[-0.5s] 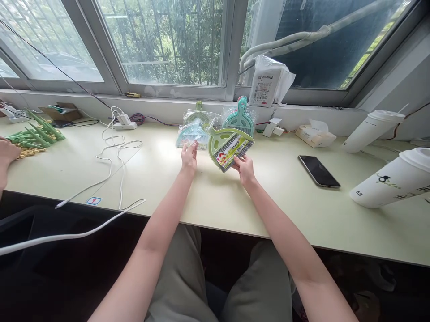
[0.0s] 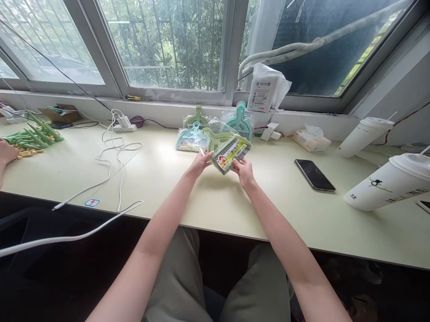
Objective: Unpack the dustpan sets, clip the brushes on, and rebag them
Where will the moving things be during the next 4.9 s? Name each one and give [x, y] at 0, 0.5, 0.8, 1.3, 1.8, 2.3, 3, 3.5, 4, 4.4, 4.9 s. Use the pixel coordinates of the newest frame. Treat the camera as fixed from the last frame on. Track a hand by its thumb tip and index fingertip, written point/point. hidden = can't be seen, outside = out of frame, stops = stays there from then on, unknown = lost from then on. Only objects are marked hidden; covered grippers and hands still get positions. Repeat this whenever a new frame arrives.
green dustpan and brush set: [228, 150] [233, 148] [233, 147] [236, 146] [240, 147] [234, 141] [239, 145] [238, 145] [240, 142] [233, 145] [224, 144]
clear plastic bag: [216, 139] [227, 138] [228, 138] [236, 142] [239, 143] [232, 137] [239, 144] [238, 146] [240, 143] [233, 147] [225, 146]
left hand: [215, 152]/[215, 148] [225, 156]/[228, 155] [226, 156]/[228, 155] [229, 157]/[231, 155] [232, 162]/[222, 151] [224, 158]/[208, 147] [229, 159]/[227, 154] [227, 157]/[225, 150] [227, 154]/[228, 149] [226, 156]/[223, 148] [214, 152]/[214, 148]
right hand: [232, 159]/[233, 156] [236, 159]/[238, 157] [236, 157]/[239, 155] [237, 156]/[240, 154] [241, 157]/[244, 155] [232, 156]/[236, 153] [249, 153]/[248, 153] [252, 148]/[251, 147] [245, 153]/[249, 150] [241, 154]/[243, 151] [252, 154]/[244, 157]

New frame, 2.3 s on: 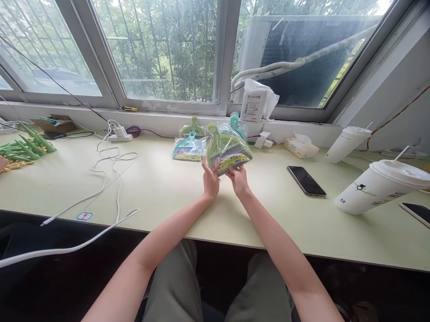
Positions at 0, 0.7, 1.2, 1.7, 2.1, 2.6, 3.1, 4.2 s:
green dustpan and brush set: [228, 151] [234, 155] [234, 155] [236, 152] [229, 155] [220, 154] [218, 161] [232, 149]
clear plastic bag: [227, 148] [234, 154] [234, 157] [235, 153] [229, 157] [221, 156] [218, 161] [232, 149]
left hand: [220, 167]/[204, 157] [225, 168]/[222, 163] [222, 166]/[221, 159] [222, 163]/[224, 159] [222, 166]/[218, 157] [210, 162]/[210, 158] [208, 168]/[210, 165] [218, 160]/[217, 160]
right hand: [228, 166]/[231, 162] [243, 162]/[243, 162] [247, 157]/[245, 156] [240, 162]/[244, 159] [236, 164]/[237, 160] [246, 163]/[239, 166] [236, 166]/[233, 167] [244, 163]/[244, 158]

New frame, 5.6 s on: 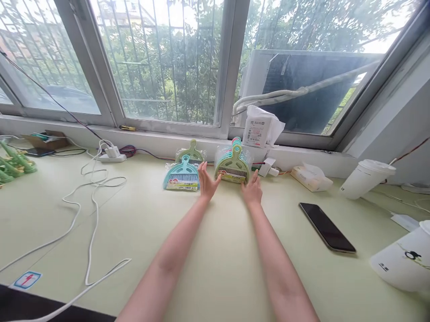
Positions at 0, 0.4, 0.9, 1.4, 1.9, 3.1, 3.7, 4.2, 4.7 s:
light blue dustpan: [182, 177] [181, 186] [207, 224] [230, 206] [233, 210] [227, 219] [237, 215] [238, 214] [244, 214]
light blue hand brush: [183, 174] [182, 183] [206, 218] [228, 204] [230, 207] [224, 218] [235, 212] [235, 211] [241, 212]
colorful label card: [181, 185] [189, 194] [206, 239] [236, 220] [239, 224] [244, 223] [249, 222] [248, 220] [254, 221]
clear plastic bag: [182, 176] [181, 186] [207, 223] [230, 205] [232, 210] [205, 197] [169, 197] [163, 200] [163, 200]
left hand: [219, 175]/[208, 161] [184, 196]/[185, 187] [195, 212]/[187, 199] [217, 204]/[219, 201] [221, 215]/[224, 203] [189, 189]/[193, 194] [171, 190]/[172, 191] [198, 199]/[200, 200] [220, 213]/[223, 214]
right hand: [244, 182]/[257, 170] [255, 196]/[257, 184] [224, 226]/[220, 222] [242, 212]/[240, 210] [243, 213]/[245, 209] [244, 212]/[249, 212] [252, 212]/[256, 212] [251, 212]/[256, 212] [255, 213]/[261, 213]

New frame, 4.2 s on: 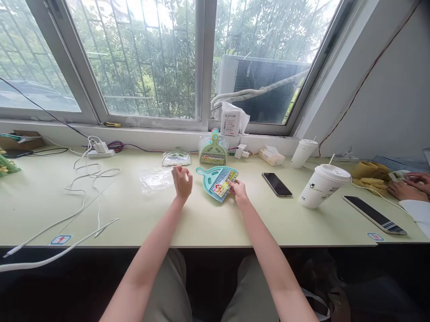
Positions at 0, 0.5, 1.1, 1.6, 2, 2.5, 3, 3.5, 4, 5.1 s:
light blue dustpan: [218, 182] [222, 182] [222, 181] [223, 181] [209, 180] [215, 189] [215, 192] [207, 188] [205, 192] [205, 192]
light blue hand brush: [215, 180] [219, 179] [220, 179] [220, 178] [209, 179] [216, 185] [212, 187] [243, 191] [243, 187] [243, 187]
colorful label card: [224, 184] [228, 184] [229, 183] [230, 184] [223, 183] [270, 174] [279, 183] stops
left hand: [188, 174]/[190, 175] [205, 182]/[207, 183] [204, 183]/[203, 188] [204, 181]/[203, 186] [202, 177]/[201, 178] [208, 178]/[208, 183] [206, 175]/[207, 182] [190, 175]/[192, 179] [209, 178]/[213, 185] [206, 178]/[212, 184]
right hand: [227, 181]/[231, 181] [229, 181]/[234, 181] [230, 180]/[234, 180] [231, 180]/[235, 181] [223, 178]/[225, 182] [279, 166]/[267, 168] [209, 180]/[212, 183] [242, 178]/[242, 182] [210, 182]/[210, 183] [213, 181]/[211, 182]

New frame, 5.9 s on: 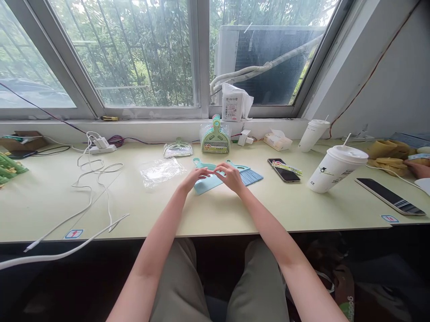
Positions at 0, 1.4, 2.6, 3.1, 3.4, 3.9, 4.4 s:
light blue dustpan: [208, 182] [208, 182] [210, 179] [231, 190] stops
light blue hand brush: [247, 174] [247, 174] [253, 181] [234, 179] [231, 183] stops
left hand: [208, 168]/[213, 173] [208, 167]/[213, 172] [196, 173]/[194, 167] [217, 178]/[219, 172] [208, 180]/[214, 170] [208, 180]/[216, 178] [210, 175]/[215, 167]
right hand: [215, 172]/[213, 173] [217, 171]/[212, 171] [246, 174]/[245, 167] [228, 174]/[226, 167] [222, 179]/[219, 171] stops

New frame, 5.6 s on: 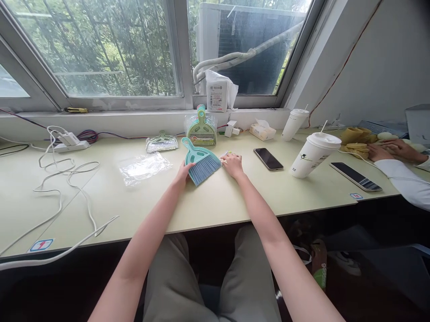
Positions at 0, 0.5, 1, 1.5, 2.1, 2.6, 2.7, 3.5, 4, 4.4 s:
light blue dustpan: [200, 164] [197, 163] [191, 156] [191, 155] [198, 154] [202, 156] [202, 157] [206, 157] [203, 159] [200, 163]
light blue hand brush: [200, 163] [197, 162] [189, 154] [189, 153] [196, 152] [200, 153] [200, 154] [203, 155] [200, 157] [197, 161]
colorful label card: [226, 158] [225, 155] [199, 159] [198, 159] [203, 159] [207, 158] [208, 159] [211, 158] [208, 160] [205, 163]
clear plastic bag: [144, 167] [144, 167] [144, 167] [144, 167] [144, 167] [144, 170] [150, 170] [166, 164] [160, 167] [166, 159]
left hand: [196, 163]/[194, 158] [193, 162]/[189, 159] [191, 160]/[186, 157] [189, 160]/[184, 155] [195, 164]/[190, 153] [164, 169]/[165, 161] [167, 169]/[171, 166] [181, 171]/[184, 169] [171, 169]/[172, 168] [170, 161]/[172, 161]
right hand: [223, 161]/[221, 160] [225, 156]/[227, 155] [198, 166]/[197, 156] [198, 166]/[197, 157] [204, 160]/[206, 158] [209, 160]/[211, 156] [209, 160]/[210, 156] [213, 160]/[214, 157] [211, 162]/[211, 157] [207, 165]/[208, 161]

